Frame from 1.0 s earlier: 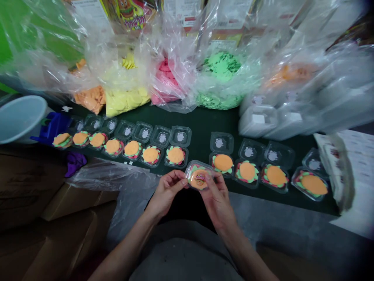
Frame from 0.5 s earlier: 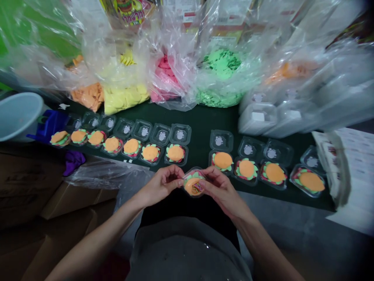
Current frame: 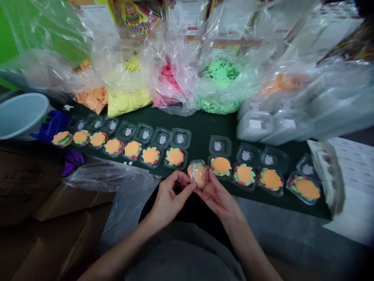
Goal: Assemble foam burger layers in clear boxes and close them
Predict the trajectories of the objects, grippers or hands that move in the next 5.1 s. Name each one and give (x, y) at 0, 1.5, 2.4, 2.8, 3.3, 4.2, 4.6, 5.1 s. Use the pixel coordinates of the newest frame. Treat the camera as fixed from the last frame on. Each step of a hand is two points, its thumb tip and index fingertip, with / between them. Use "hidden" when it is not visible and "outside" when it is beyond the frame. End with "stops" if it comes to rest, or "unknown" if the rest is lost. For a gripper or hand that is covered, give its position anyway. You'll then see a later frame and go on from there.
clear box with foam burger: (199, 175) (203, 121) stops
clear box with foam burger: (176, 152) (182, 151) (177, 159) (179, 159) (180, 160) (180, 160) (179, 161) (179, 165)
left hand: (195, 185)/(192, 185) (186, 126)/(191, 127) (164, 147)/(168, 133) (163, 157)/(165, 153) (170, 160)/(174, 159) (176, 144)/(182, 133) (178, 138)/(188, 137) (171, 182)/(180, 166)
right hand: (210, 168)/(202, 168) (205, 110)/(209, 109) (183, 173)/(183, 162) (184, 173)/(185, 160) (185, 173)/(187, 160) (184, 173)/(188, 160) (182, 174)/(188, 158) (185, 176)/(194, 158)

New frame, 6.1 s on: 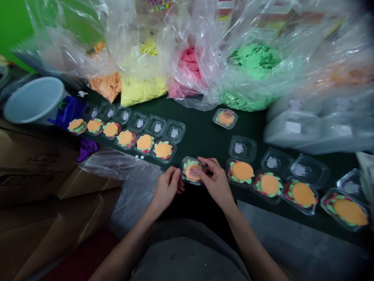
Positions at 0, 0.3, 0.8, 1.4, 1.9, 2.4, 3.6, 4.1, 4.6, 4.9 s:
clear box with foam burger: (192, 170) (196, 175) (195, 188) (195, 196) (198, 200) (210, 185) (207, 168) (202, 140) (203, 130) (206, 130)
clear box with foam burger: (166, 146) (166, 146) (166, 146) (166, 146) (166, 146) (166, 146) (166, 146) (166, 146) (171, 140) (175, 140)
left hand: (184, 172)/(183, 178) (187, 172)/(186, 182) (186, 178)/(178, 187) (196, 181)/(184, 188) (209, 183)/(196, 188) (202, 173)/(192, 185) (197, 161)/(191, 171) (175, 132)/(175, 124) (175, 115)/(178, 118) (177, 113)/(181, 115)
right hand: (195, 168)/(197, 158) (200, 175)/(203, 167) (200, 173)/(202, 177) (210, 184)/(211, 189) (198, 197)/(192, 187) (214, 179)/(210, 170) (211, 163)/(211, 162) (200, 137)/(203, 132) (208, 123)/(211, 116) (201, 157)/(201, 150)

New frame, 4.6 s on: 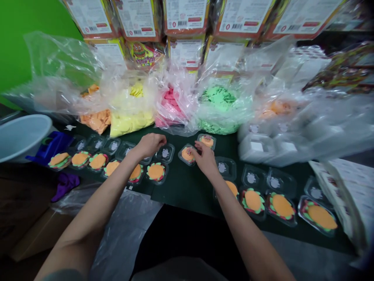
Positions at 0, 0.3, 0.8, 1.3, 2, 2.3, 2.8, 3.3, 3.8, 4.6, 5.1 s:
clear box with foam burger: (158, 168) (162, 169) (183, 187) (186, 188) (185, 196) (184, 196) (187, 195) (187, 194) (189, 205) (188, 215) (191, 206)
left hand: (162, 143)/(165, 145) (163, 143)/(167, 143) (174, 170)/(183, 164) (173, 205)/(185, 193) (172, 205)/(177, 194) (171, 203)/(176, 194) (172, 200)/(179, 196) (178, 198)/(177, 197) (176, 198)/(174, 210) (190, 198)/(178, 201) (184, 194)/(176, 207)
right hand: (191, 148)/(193, 142) (188, 181)/(187, 174) (194, 179)/(184, 180) (198, 174)/(182, 178) (192, 183)/(185, 184) (191, 186)/(185, 183) (193, 187)/(189, 182) (191, 189)/(188, 182) (190, 198)/(191, 192) (186, 210)/(183, 199) (192, 195)/(190, 191)

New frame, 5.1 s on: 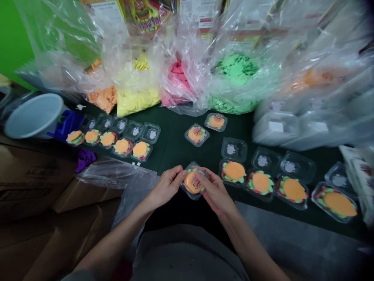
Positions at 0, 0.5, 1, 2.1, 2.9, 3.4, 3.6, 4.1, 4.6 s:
clear box with foam burger: (194, 181) (197, 175) (199, 170) (174, 125) (181, 122) stops
clear box with foam burger: (143, 146) (143, 146) (143, 146) (143, 146) (142, 149) (166, 158) (179, 161) (193, 168) (195, 178)
left hand: (187, 171)/(179, 182) (186, 168)/(182, 180) (190, 172)/(187, 182) (175, 130)/(171, 120) (148, 128)/(153, 131) (173, 130)/(175, 131) (183, 131)/(185, 133) (187, 167)/(202, 157) (181, 172)/(180, 181)
right hand: (196, 172)/(194, 168) (201, 167)/(201, 166) (200, 166)/(203, 163) (174, 129)/(176, 124) (174, 164)/(172, 156) (182, 163)/(180, 158) (190, 157)/(184, 155) (209, 154)/(193, 157) (199, 177)/(198, 167)

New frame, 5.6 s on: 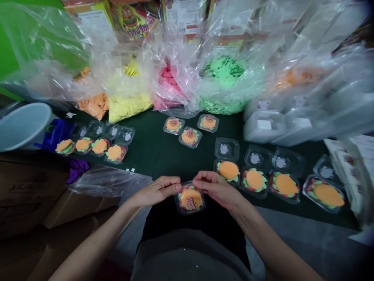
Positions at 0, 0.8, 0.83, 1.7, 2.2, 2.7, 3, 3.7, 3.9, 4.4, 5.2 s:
clear box with foam burger: (190, 198) (194, 184) (195, 182) (193, 181) (192, 177) (191, 177) (187, 174) (184, 180) (183, 181) (181, 181) (162, 172)
left hand: (183, 187)/(172, 194) (190, 172)/(180, 181) (189, 173)/(181, 183) (186, 170)/(181, 180) (182, 176)/(180, 186) (179, 178)/(178, 188) (174, 174)/(177, 186) (180, 193)/(178, 203) (179, 196)/(176, 207) (170, 186)/(169, 199) (155, 180)/(158, 181)
right hand: (192, 182)/(196, 185) (195, 181)/(195, 173) (196, 180)/(196, 172) (191, 176)/(191, 169) (190, 174)/(193, 168) (189, 173)/(191, 169) (188, 168)/(189, 167) (191, 175)/(185, 168) (190, 178)/(184, 168) (178, 180)/(179, 170) (170, 175)/(174, 178)

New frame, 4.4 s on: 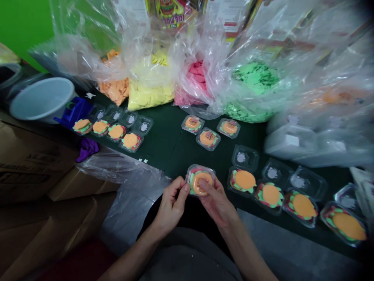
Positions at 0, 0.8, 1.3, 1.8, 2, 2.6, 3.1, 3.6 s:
clear box with foam burger: (200, 181) (180, 168) (167, 133) (171, 111) stops
clear box with foam burger: (133, 137) (133, 137) (133, 137) (133, 139) (149, 148) (197, 170) (204, 174) (201, 176)
left hand: (188, 184)/(184, 197) (171, 175)/(173, 176) (167, 149)/(161, 136) (145, 120)/(148, 124) (156, 127)/(159, 130) (198, 141)/(206, 136) (185, 192)/(207, 180) (182, 190)/(187, 177)
right hand: (199, 180)/(199, 170) (192, 174)/(194, 177) (172, 130)/(176, 136) (174, 126)/(179, 125) (179, 150)/(181, 146) (208, 160)/(194, 160) (221, 160)/(200, 162) (210, 167)/(201, 164)

